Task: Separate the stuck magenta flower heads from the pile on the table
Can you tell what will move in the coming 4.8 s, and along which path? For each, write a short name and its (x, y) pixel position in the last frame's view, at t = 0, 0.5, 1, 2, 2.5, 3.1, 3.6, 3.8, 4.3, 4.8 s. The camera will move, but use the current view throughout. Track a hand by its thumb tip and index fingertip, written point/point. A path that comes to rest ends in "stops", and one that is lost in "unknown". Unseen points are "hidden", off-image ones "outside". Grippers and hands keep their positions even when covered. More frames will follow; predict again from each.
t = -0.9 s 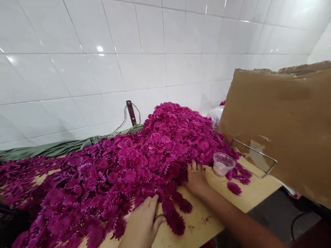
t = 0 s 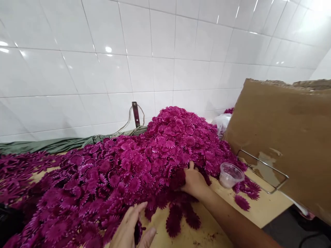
stack of magenta flower heads: hidden (147, 222) (157, 202) (143, 216) (149, 195) (150, 196) (152, 202) (154, 201) (155, 204) (156, 196)
right hand: (178, 189)/(181, 168) (176, 180)/(173, 167) (153, 209)/(152, 199) (177, 144)/(175, 145) (144, 201)/(145, 190) (156, 190)/(153, 188) (157, 200)/(154, 200) (158, 195)/(157, 203) (172, 170)/(171, 176) (160, 190)/(158, 178)

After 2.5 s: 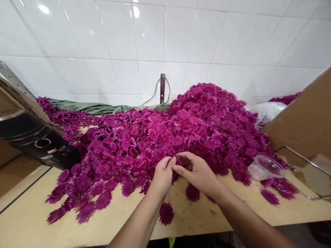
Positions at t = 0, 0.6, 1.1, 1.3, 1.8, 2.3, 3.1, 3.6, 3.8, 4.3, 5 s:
stack of magenta flower heads: (177, 163) (177, 165) (179, 169) (180, 170) (183, 172) (186, 166) (187, 172) (194, 176) (185, 169) (202, 189) (193, 165)
left hand: (178, 157)/(174, 165) (184, 165)/(180, 169) (182, 166)/(184, 169) (185, 171)/(184, 168) (186, 171)/(183, 172) (193, 166)/(187, 171) (194, 165)/(190, 174) (192, 176)/(190, 178) (190, 172)/(185, 177) (204, 185)/(202, 189) (193, 164)/(188, 171)
right hand: (173, 167)/(173, 159) (184, 161)/(180, 159) (182, 170)/(180, 169) (184, 166)/(183, 171) (203, 148)/(201, 153) (191, 162)/(189, 151) (191, 167)/(183, 166) (216, 138)/(209, 137) (208, 143)/(205, 137) (230, 123)/(229, 121) (194, 167)/(190, 160)

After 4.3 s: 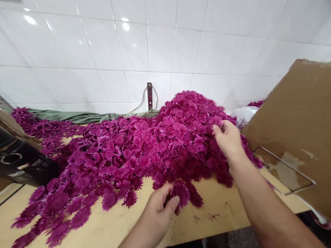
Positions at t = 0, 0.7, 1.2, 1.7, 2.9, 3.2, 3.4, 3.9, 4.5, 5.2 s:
stack of magenta flower heads: (180, 192) (173, 168) (175, 171) (186, 170) (209, 181) (212, 176) (217, 174) (207, 174) (207, 179) (222, 178)
left hand: (181, 188)/(180, 193) (174, 167)/(169, 175) (175, 169)/(170, 184) (187, 174)/(186, 160) (179, 114)/(179, 115) (193, 125)/(195, 122) (220, 171)/(218, 165) (202, 169)/(207, 169) (201, 168)/(204, 172) (190, 138)/(194, 131)
right hand: (207, 126)/(206, 124) (173, 171)/(171, 164) (176, 169)/(174, 169) (188, 161)/(190, 173) (208, 182)/(203, 183) (213, 173)/(207, 175) (218, 168)/(211, 178) (207, 175)/(202, 177) (209, 178)/(206, 184) (221, 179)/(217, 176)

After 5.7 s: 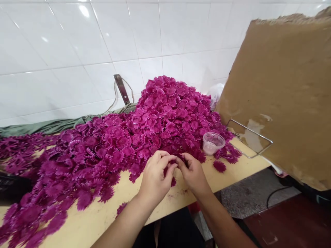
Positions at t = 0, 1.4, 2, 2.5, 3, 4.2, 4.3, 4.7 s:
clear plastic cup: (213, 143) (213, 143) (213, 143) (210, 142) (206, 150) stops
stack of magenta flower heads: (177, 161) (181, 166) (169, 165) (151, 173) (157, 170) (142, 175) (141, 175) (125, 175)
left hand: (172, 162)/(176, 157) (150, 138)/(152, 132) (169, 164)/(169, 163) (157, 168)/(153, 175) (160, 168)/(158, 175) (143, 177)/(143, 185) (140, 177)/(139, 186) (126, 179)/(124, 191)
right hand: (176, 158)/(175, 161) (179, 162)/(177, 162) (181, 154)/(182, 165) (206, 158)/(214, 155) (202, 155)/(208, 155) (147, 166)/(148, 173) (146, 163)/(147, 170) (141, 146)/(143, 153)

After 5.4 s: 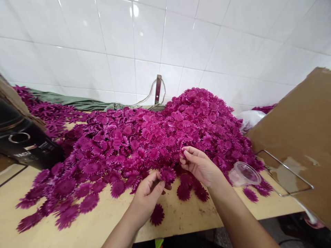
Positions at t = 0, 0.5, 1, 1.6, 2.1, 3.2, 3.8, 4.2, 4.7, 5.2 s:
stack of magenta flower heads: (168, 175) (171, 170) (175, 175) (176, 175) (175, 178) (184, 179) (188, 183) hidden hidden hidden
stack of magenta flower heads: hidden hidden hidden hidden hidden hidden hidden (153, 158) (172, 176) (178, 174)
left hand: (169, 180)/(168, 183) (174, 175)/(172, 180) (171, 178)/(173, 178) (174, 181)/(176, 172) (173, 174)/(172, 179) (181, 168)/(176, 172) (190, 181)/(188, 171) (163, 150)/(163, 161) (182, 172)/(178, 175) (182, 171)/(178, 175)
right hand: (184, 151)/(186, 154) (177, 163)/(178, 157) (179, 173)/(176, 182) (177, 172)/(180, 184) (177, 178)/(186, 189) (187, 186)/(190, 203) (189, 181)/(193, 194) (171, 218)/(176, 232) (205, 161)/(210, 161) (195, 159)/(193, 154)

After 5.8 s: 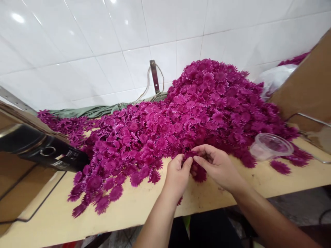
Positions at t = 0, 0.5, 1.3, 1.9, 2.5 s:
stack of magenta flower heads: (190, 158) (188, 158) (189, 158) (188, 160) (189, 152)
left hand: (191, 158)/(191, 164) (188, 156)/(188, 164) (192, 157)/(189, 164) (189, 156)/(191, 162) (191, 151)/(188, 155)
right hand: (194, 156)/(191, 152) (192, 162)/(190, 158) (194, 158)/(194, 152) (190, 161)/(188, 157) (191, 144)/(192, 152)

